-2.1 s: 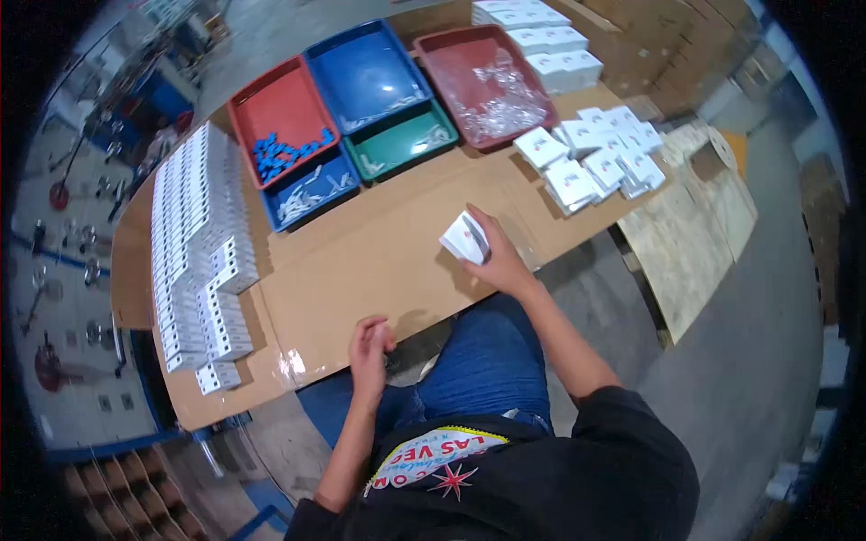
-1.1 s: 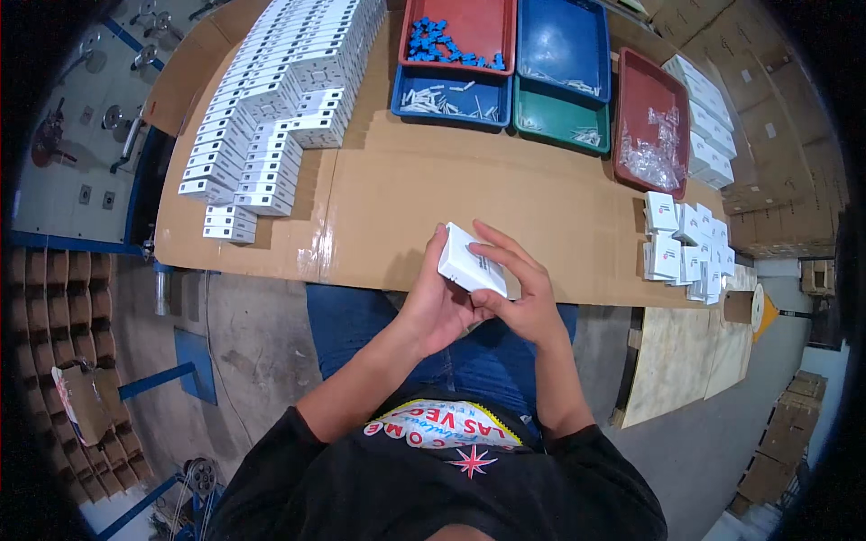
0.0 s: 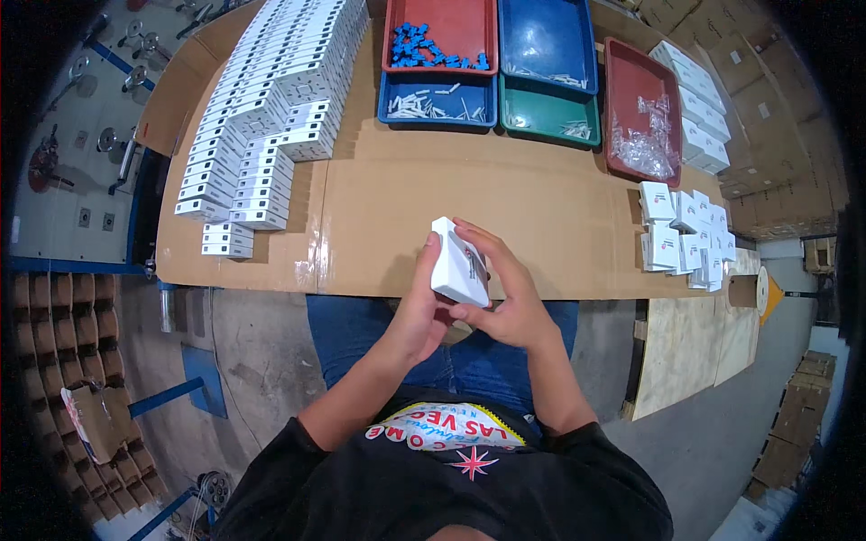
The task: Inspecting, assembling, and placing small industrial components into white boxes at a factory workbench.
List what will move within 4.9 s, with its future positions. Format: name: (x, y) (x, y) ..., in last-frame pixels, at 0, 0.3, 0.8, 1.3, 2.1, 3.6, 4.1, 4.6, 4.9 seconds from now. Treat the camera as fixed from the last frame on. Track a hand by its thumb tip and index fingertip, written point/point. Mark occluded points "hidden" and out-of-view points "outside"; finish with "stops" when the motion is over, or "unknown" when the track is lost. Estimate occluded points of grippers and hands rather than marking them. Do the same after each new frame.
white plastic box base: (453, 266) (462, 269) (471, 269) (464, 276) (459, 270) (436, 268) (434, 264) (449, 273) (438, 263)
white square box lid: (465, 265) (476, 269) (483, 269) (477, 276) (469, 267) (451, 273) (450, 273) (448, 287) (438, 280)
left hand: (428, 235)/(475, 245) (455, 265)/(468, 242) (467, 277)/(469, 243) (464, 287)/(475, 265) (488, 322)/(438, 229) (446, 296)/(431, 221) (445, 296)/(435, 239) (438, 292)/(426, 249) (411, 265)/(417, 241)
right hand: (449, 312)/(456, 244) (447, 318)/(460, 237) (465, 321)/(466, 242) (474, 324)/(459, 258) (468, 307)/(460, 236) (439, 316)/(442, 246) (437, 318)/(471, 229) (470, 291)/(474, 255) (456, 306)/(469, 248)

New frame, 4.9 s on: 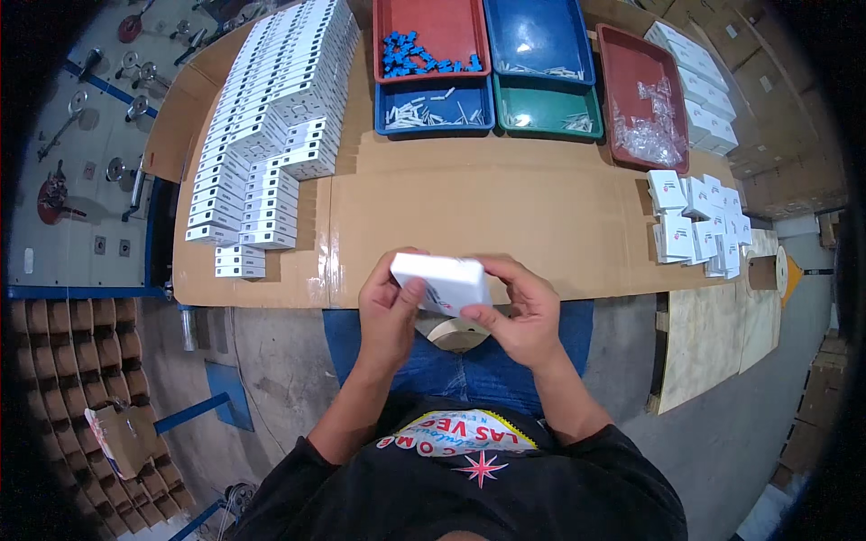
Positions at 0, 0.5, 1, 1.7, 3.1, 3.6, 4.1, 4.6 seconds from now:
white plastic box base: (440, 273) (474, 278) (468, 277) (441, 284) (453, 282) (466, 290) (434, 304) (401, 323)
white square box lid: (441, 291) (455, 287) (462, 265) (455, 282) (463, 278) (474, 287) (448, 300) (418, 318)
left hand: (412, 278)/(418, 252) (423, 264)/(456, 260) (415, 259)/(444, 233) (419, 272)/(452, 258) (454, 296)/(457, 264) (472, 333)/(418, 247) (382, 279)/(422, 240) (363, 244)/(392, 273)
right hand: (460, 315)/(469, 256) (445, 336)/(464, 238) (447, 297)/(494, 233) (441, 327)/(434, 258) (476, 320)/(440, 263) (486, 274)/(460, 246) (454, 349)/(445, 263) (424, 369)/(407, 295)

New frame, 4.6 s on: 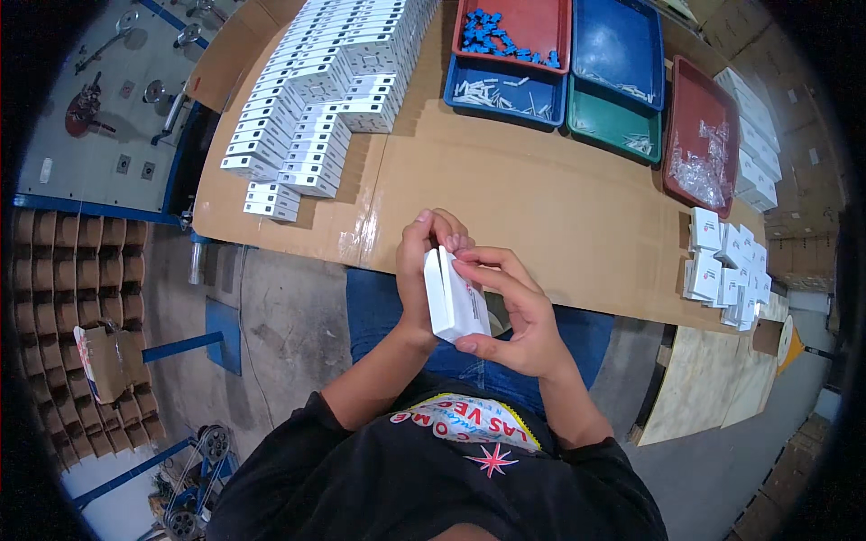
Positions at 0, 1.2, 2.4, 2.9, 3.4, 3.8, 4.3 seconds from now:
white plastic box base: (444, 296) (483, 268) (490, 273) (500, 274) (496, 279) (493, 281) (488, 273)
white square box lid: (463, 295) (493, 269) (499, 269) (508, 270) (504, 274) (501, 278) (509, 262)
left hand: (420, 208)/(443, 244) (466, 230)/(508, 246) (479, 274)/(508, 266) (514, 319)/(479, 218) (515, 325)/(468, 220) (516, 323)/(464, 231) (505, 295)/(457, 213)
right hand: (458, 348)/(458, 269) (483, 302)/(488, 239) (501, 314)/(483, 256) (514, 298)/(508, 233) (519, 302)/(499, 246) (523, 303)/(495, 256) (514, 296)/(505, 232)

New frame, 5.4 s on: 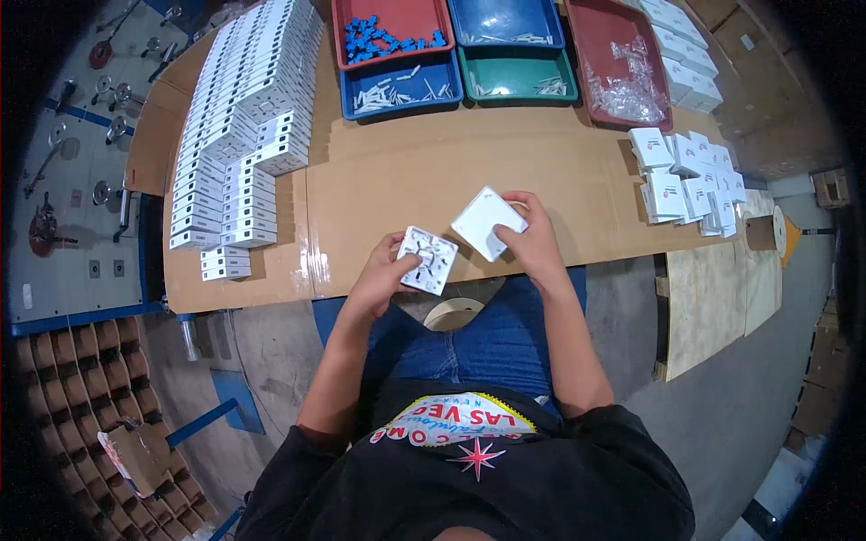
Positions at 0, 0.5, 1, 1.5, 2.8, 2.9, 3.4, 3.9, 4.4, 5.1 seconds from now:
white plastic box base: (426, 260) (444, 232) (432, 223) (429, 222) (414, 232) (414, 232) (419, 231) (428, 218) stops
white square box lid: (489, 223) (493, 218) (502, 210) stops
small clear plastic bag: hidden hidden hidden hidden hidden hidden (617, 95) (504, 189) (480, 225) (458, 246)
left hand: (414, 252)/(417, 233) (446, 234)/(444, 186) (423, 253)/(413, 192) (415, 249)/(405, 202) (393, 246)/(383, 232) (392, 247)/(381, 233) (420, 249)/(407, 232) (487, 189)/(487, 189) (470, 227)/(469, 208) (460, 249)/(453, 241)
right hand: (500, 225)/(498, 197) (498, 214)/(510, 170) (517, 237)/(512, 188) (525, 223)/(525, 183) (618, 96)/(616, 88) (621, 92)/(621, 85) (619, 99)/(618, 95) (526, 190)/(525, 178) (497, 219)/(493, 212) (477, 247)/(471, 235)

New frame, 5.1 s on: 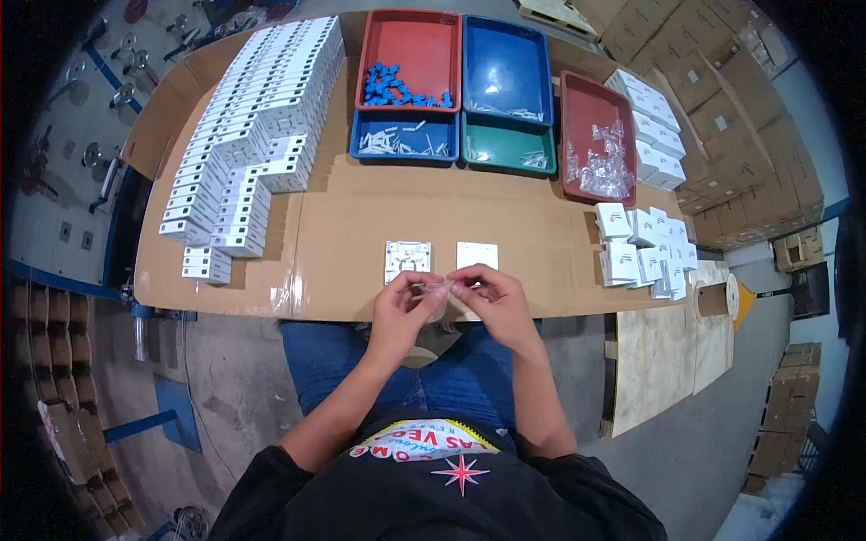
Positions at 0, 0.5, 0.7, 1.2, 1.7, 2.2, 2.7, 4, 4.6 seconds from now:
small clear plastic bag: (438, 288) (429, 298) (424, 303) (416, 285) (424, 245) (433, 217) (426, 224) (419, 218) (429, 221)
small white plastic stick: hidden hidden hidden hidden (521, 109) (477, 190) (442, 213) (429, 212) (432, 219)
left hand: (440, 291)/(435, 283) (426, 292)/(429, 295) (423, 298)/(424, 304) (431, 284)/(426, 281) (428, 241)/(434, 242) (439, 217)/(435, 210) (440, 230)/(435, 216) (430, 223)/(428, 213) (415, 214)/(424, 210)
right hand: (455, 291)/(451, 279) (499, 211)/(496, 207) (524, 150)/(524, 147) (521, 119)/(517, 117) (522, 113)/(525, 111) (487, 191)/(479, 184) (456, 217)/(449, 205) (444, 215)/(446, 206) (445, 221)/(450, 215)

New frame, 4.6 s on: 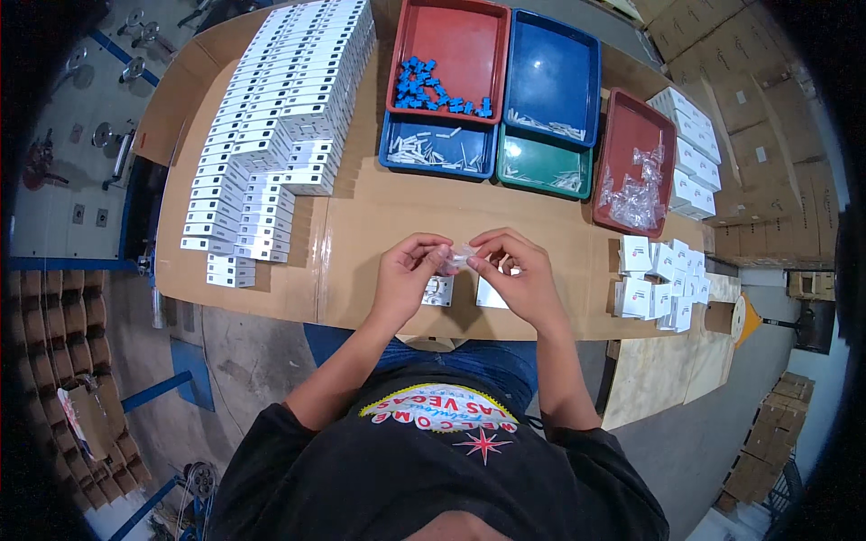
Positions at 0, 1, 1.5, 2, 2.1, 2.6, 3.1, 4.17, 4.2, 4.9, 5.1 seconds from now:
small clear plastic bag: (457, 258) (463, 252) (463, 249) (454, 260) (451, 258) (440, 255) (420, 250) (428, 240) (427, 240) (434, 234) (436, 235)
left hand: (444, 248)/(453, 241) (445, 242)/(446, 241) (439, 237)/(446, 236) (465, 274)/(459, 235) (464, 275)/(460, 238) (451, 267)/(446, 234) (432, 263)/(421, 234) (444, 245)/(434, 207) (444, 246)/(435, 207) (448, 248)/(442, 204) (450, 249)/(443, 205)
right hand: (473, 264)/(478, 257) (479, 258)/(481, 254) (483, 252)/(482, 248) (471, 266)/(473, 258) (467, 268)/(468, 258) (462, 259)/(459, 250) (468, 159)/(464, 155) (479, 224)/(474, 215) (481, 223)/(476, 213) (477, 223)/(472, 218) (470, 226)/(467, 221)

